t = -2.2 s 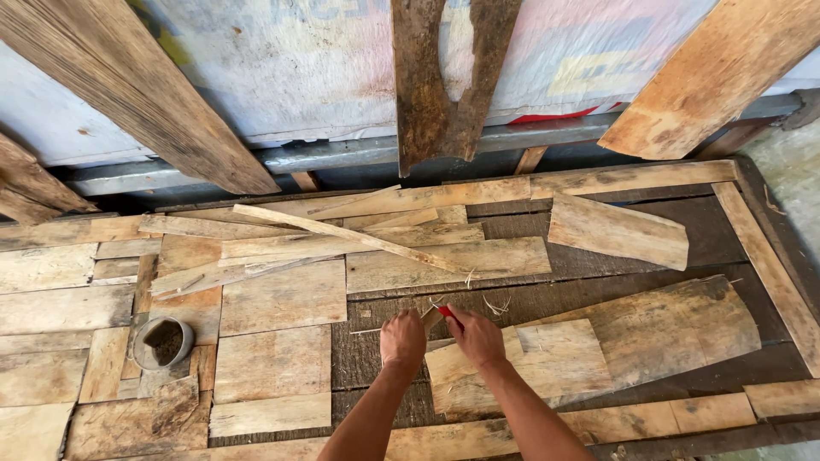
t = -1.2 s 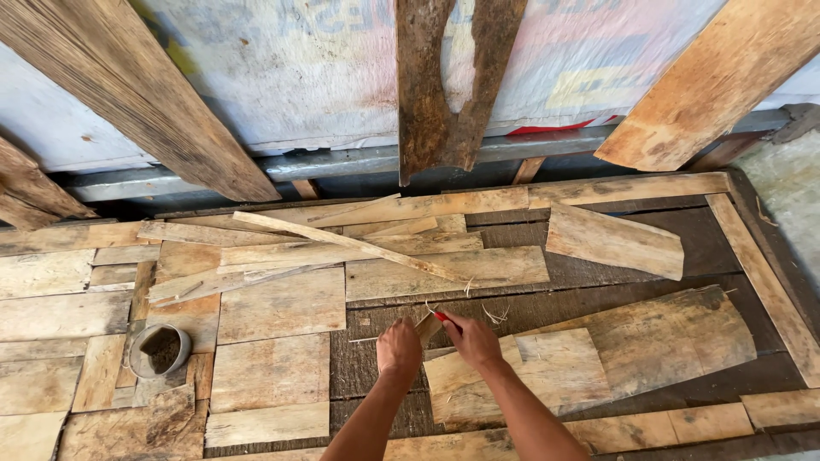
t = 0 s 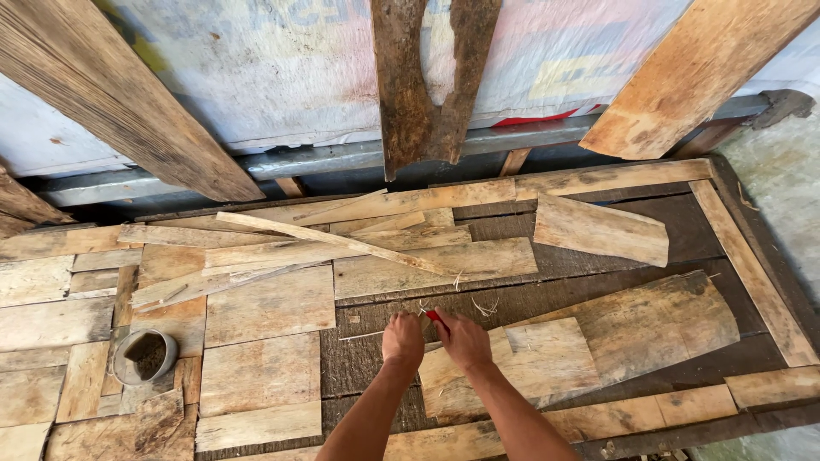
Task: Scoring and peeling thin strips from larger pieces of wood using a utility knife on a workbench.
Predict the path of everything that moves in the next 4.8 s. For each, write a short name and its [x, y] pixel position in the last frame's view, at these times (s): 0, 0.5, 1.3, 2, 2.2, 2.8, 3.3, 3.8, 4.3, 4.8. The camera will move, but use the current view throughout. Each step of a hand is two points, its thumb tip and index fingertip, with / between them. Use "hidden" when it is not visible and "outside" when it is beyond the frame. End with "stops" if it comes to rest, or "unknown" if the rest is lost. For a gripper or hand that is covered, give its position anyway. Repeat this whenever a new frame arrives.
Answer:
red utility knife: [434, 318] [447, 316] [440, 322] [461, 310] [471, 313] [487, 311] [456, 310] [428, 310] [424, 310] [454, 311]
small rectangular wood slat: [423, 328] [419, 330] [420, 333] [419, 340] [426, 331] [430, 323] [405, 301] [408, 303] [406, 305] [412, 302]
left hand: [411, 338]/[411, 325] [406, 334]/[407, 336] [410, 335]/[408, 331] [417, 323]/[422, 327] [400, 306]/[408, 302] [378, 311]/[388, 326] [396, 290]/[397, 285] [402, 291]/[403, 282] [396, 294]/[397, 283] [384, 297]/[384, 295]
right hand: [436, 323]/[439, 311] [448, 321]/[450, 307] [440, 327]/[443, 312] [455, 320]/[456, 320] [456, 324]/[464, 329] [473, 320]/[477, 327] [450, 317]/[451, 312] [427, 322]/[428, 299] [425, 323]/[427, 300] [444, 316]/[447, 320]

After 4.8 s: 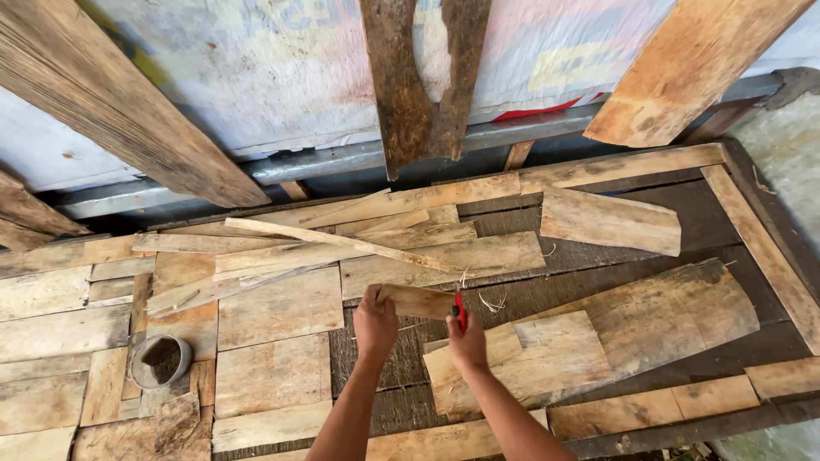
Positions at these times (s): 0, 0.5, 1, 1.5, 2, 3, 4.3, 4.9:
red utility knife: [459, 310] [451, 313] [420, 331] [428, 324] [426, 331] [423, 335] [426, 328] [424, 335]
small rectangular wood slat: [416, 302] [421, 334] [428, 310] stops
left hand: [387, 298]/[387, 295] [402, 333]/[405, 327] [402, 322]/[401, 322] [403, 324]/[402, 325] [403, 325]/[401, 327] [399, 329]/[401, 332] stops
right hand: [448, 315]/[452, 319] [446, 321]/[453, 308] [424, 340]/[427, 321] [431, 331]/[435, 314] [428, 337]/[429, 315] stops

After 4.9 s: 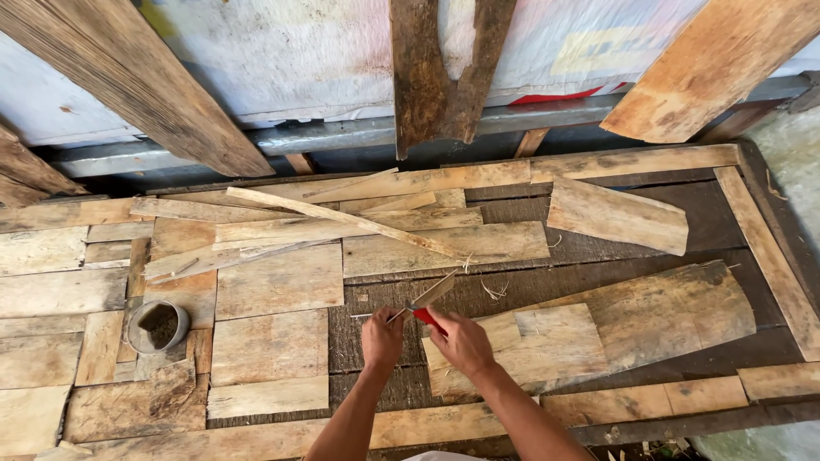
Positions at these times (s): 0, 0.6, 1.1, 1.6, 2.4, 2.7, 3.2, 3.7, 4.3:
red utility knife: [427, 319] [483, 288] [483, 293] [448, 300] [437, 314] [443, 312] [466, 299] [431, 317] [460, 301]
small rectangular wood slat: [427, 297] [434, 314] [430, 313] [426, 305] [425, 300] [424, 306] stops
left hand: [399, 315]/[399, 318] [400, 320]/[400, 323] [391, 296]/[398, 310] [409, 309]/[408, 313] [407, 310]/[406, 313] [409, 312]/[409, 315] [403, 312]/[404, 317] [407, 310]/[406, 312] [405, 317]/[401, 322]
right hand: [432, 324]/[433, 303] [479, 295]/[484, 281] [470, 302]/[474, 303] [456, 306]/[463, 298] [437, 320]/[438, 307] [442, 318]/[443, 308] [470, 304]/[474, 296] [430, 321]/[432, 309] [465, 307]/[468, 297]

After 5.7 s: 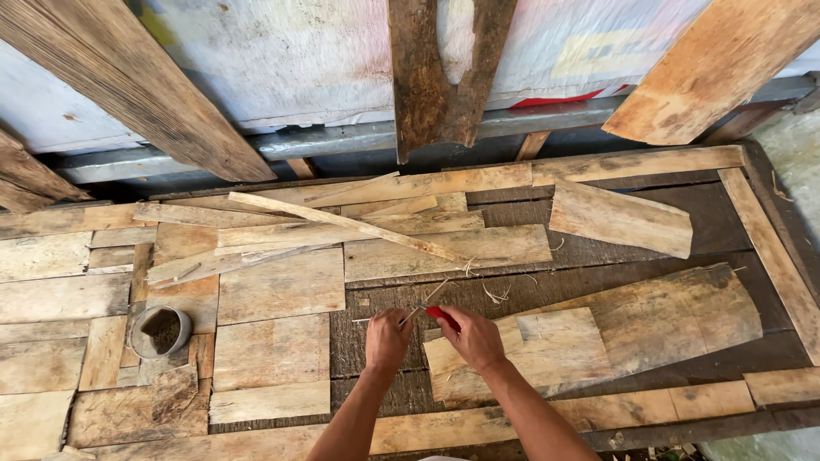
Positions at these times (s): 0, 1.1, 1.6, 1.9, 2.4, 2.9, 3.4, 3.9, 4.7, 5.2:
red utility knife: [439, 315] [442, 318] [476, 299] [476, 300] [469, 309] [427, 327] [428, 324] [435, 320] [438, 317] [474, 303]
small rectangular wood slat: [422, 305] [421, 310] [428, 325] [422, 327] [424, 319] [430, 307] [431, 306] [430, 308] [429, 310] [428, 318]
right hand: [439, 321]/[441, 308] [441, 322]/[446, 308] [464, 306]/[470, 310] [467, 314]/[471, 314] [463, 314]/[470, 314] [427, 332]/[427, 315] [429, 330]/[430, 313] [436, 326]/[439, 311] [441, 322]/[441, 309] [472, 307]/[474, 298]

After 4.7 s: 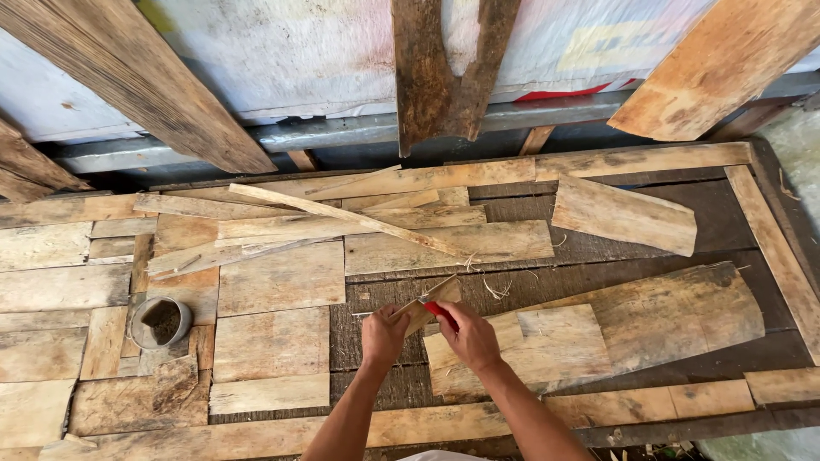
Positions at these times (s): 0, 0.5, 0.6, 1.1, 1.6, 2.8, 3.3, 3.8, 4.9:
red utility knife: [437, 311] [473, 297] [477, 294] [445, 309] [484, 283] [427, 317] [463, 295] [434, 316] [435, 320]
right hand: [440, 316]/[440, 303] [472, 302]/[474, 292] [478, 298]/[480, 287] [445, 314]/[445, 302] [485, 289]/[486, 287] [431, 324]/[433, 306] [461, 302]/[465, 287] [436, 322]/[437, 304] [435, 325]/[437, 308]

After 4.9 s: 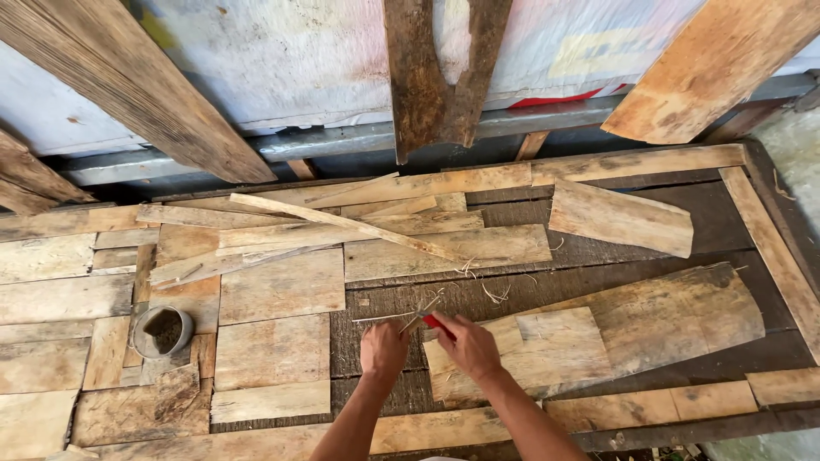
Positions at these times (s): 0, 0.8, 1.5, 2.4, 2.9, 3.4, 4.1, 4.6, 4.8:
red utility knife: [436, 324] [441, 321] [433, 330] [476, 303] [460, 342] [467, 352] stops
small rectangular wood slat: [416, 318] [418, 318] [412, 327] [418, 329] [427, 335] [430, 326] [362, 293] [356, 276] [367, 279]
thin pale wood sliver: [377, 319] [377, 319] [377, 319] [377, 319] [377, 319] [377, 319] [377, 319] [364, 311] [349, 349]
left hand: [403, 330]/[403, 335] [409, 325]/[407, 333] [402, 336]/[401, 345] [404, 336]/[402, 342] [414, 325]/[419, 324] [366, 297]/[383, 299] [331, 313]/[337, 316] [327, 297]/[332, 295] [334, 296]/[340, 299]
right hand: [435, 329]/[437, 312] [443, 329]/[444, 310] [436, 336]/[434, 318] [477, 309]/[479, 294] [453, 348]/[466, 335] [472, 320]/[466, 327] [403, 314]/[401, 306] [359, 325]/[360, 302] [356, 327]/[365, 322]

